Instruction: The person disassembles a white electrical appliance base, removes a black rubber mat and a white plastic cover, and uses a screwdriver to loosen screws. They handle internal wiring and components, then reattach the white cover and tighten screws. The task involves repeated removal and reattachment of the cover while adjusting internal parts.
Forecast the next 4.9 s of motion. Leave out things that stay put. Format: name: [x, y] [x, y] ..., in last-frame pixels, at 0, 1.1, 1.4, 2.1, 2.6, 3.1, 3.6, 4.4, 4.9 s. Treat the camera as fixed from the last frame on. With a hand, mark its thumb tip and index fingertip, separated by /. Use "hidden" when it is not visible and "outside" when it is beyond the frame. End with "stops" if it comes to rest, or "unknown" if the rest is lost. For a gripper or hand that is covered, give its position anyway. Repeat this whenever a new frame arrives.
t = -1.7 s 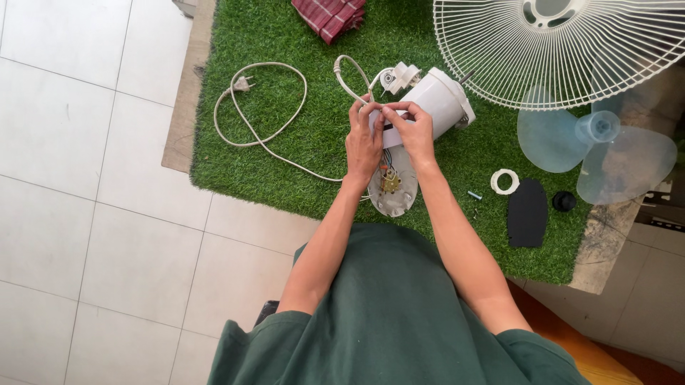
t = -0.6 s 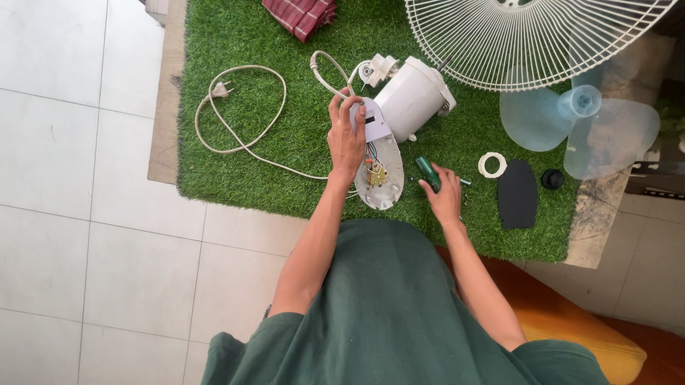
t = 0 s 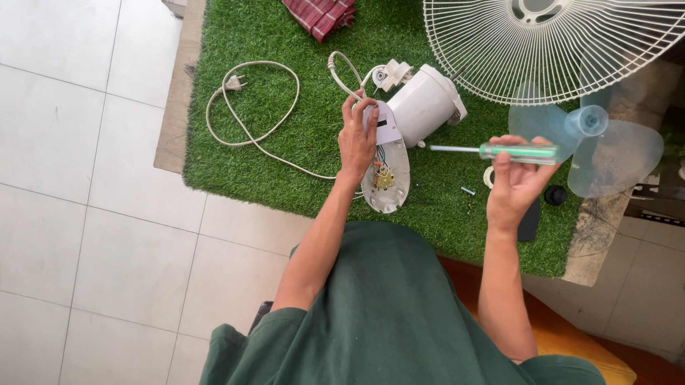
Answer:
green-handled screwdriver: [503, 152] [421, 120] [415, 123] [409, 122] [402, 121] [401, 121] [393, 119] [395, 121] [402, 115]
right hand: [501, 155]/[533, 139] [413, 124]/[438, 106] [403, 119]/[428, 110] [435, 130]/[420, 112] [428, 123]/[412, 107] [414, 120]/[423, 105] [415, 123]/[404, 108] [414, 121]/[411, 108] [433, 114]/[410, 104]

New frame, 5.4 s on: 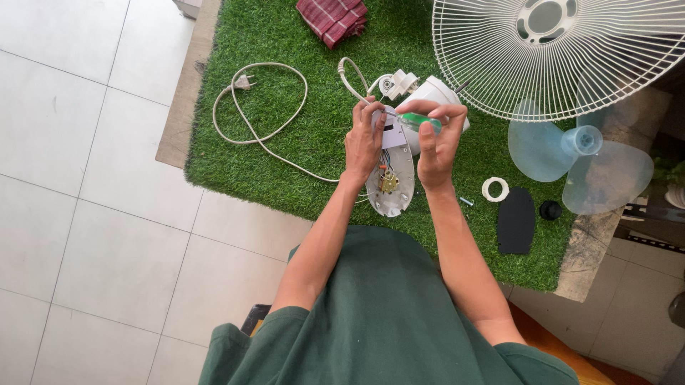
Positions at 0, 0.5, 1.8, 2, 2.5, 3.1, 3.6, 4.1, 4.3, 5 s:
right hand: [422, 124]/[433, 112] [440, 124]/[422, 112] [421, 126]/[420, 104] [408, 130]/[416, 110] [416, 134]/[419, 112] [427, 132]/[417, 117] [405, 129]/[422, 114] [432, 132]/[412, 114] [428, 130]/[412, 117] [405, 134]/[407, 116]

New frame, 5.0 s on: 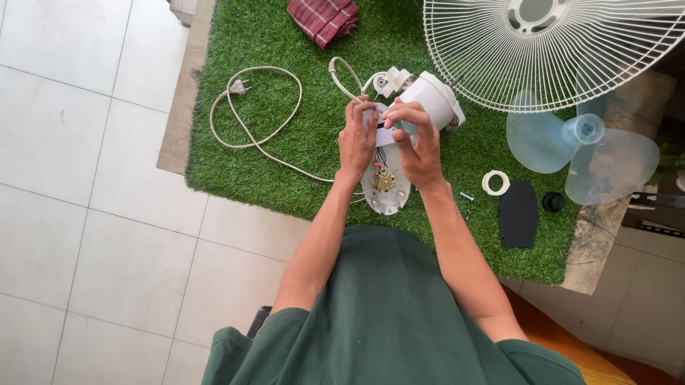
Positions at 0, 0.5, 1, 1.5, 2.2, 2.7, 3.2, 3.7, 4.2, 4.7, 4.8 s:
right hand: [393, 131]/[395, 113] [401, 125]/[397, 106] [386, 127]/[409, 104] [412, 121]/[395, 107] [389, 129]/[415, 107] [411, 133]/[405, 112] [417, 134]/[402, 113] [408, 125]/[404, 109] [416, 125]/[405, 106] [413, 122]/[399, 110] [404, 128]/[399, 111]

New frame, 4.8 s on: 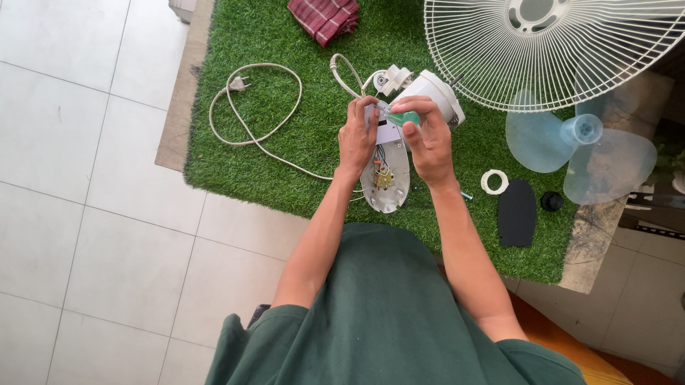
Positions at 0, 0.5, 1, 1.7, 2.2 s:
green-handled screwdriver: [400, 117] [397, 115] [407, 109] [399, 114] [419, 100]
right hand: [406, 126]/[401, 109] [386, 127]/[403, 107] [421, 119]/[405, 100] [399, 123]/[397, 104] [437, 103]/[428, 86]

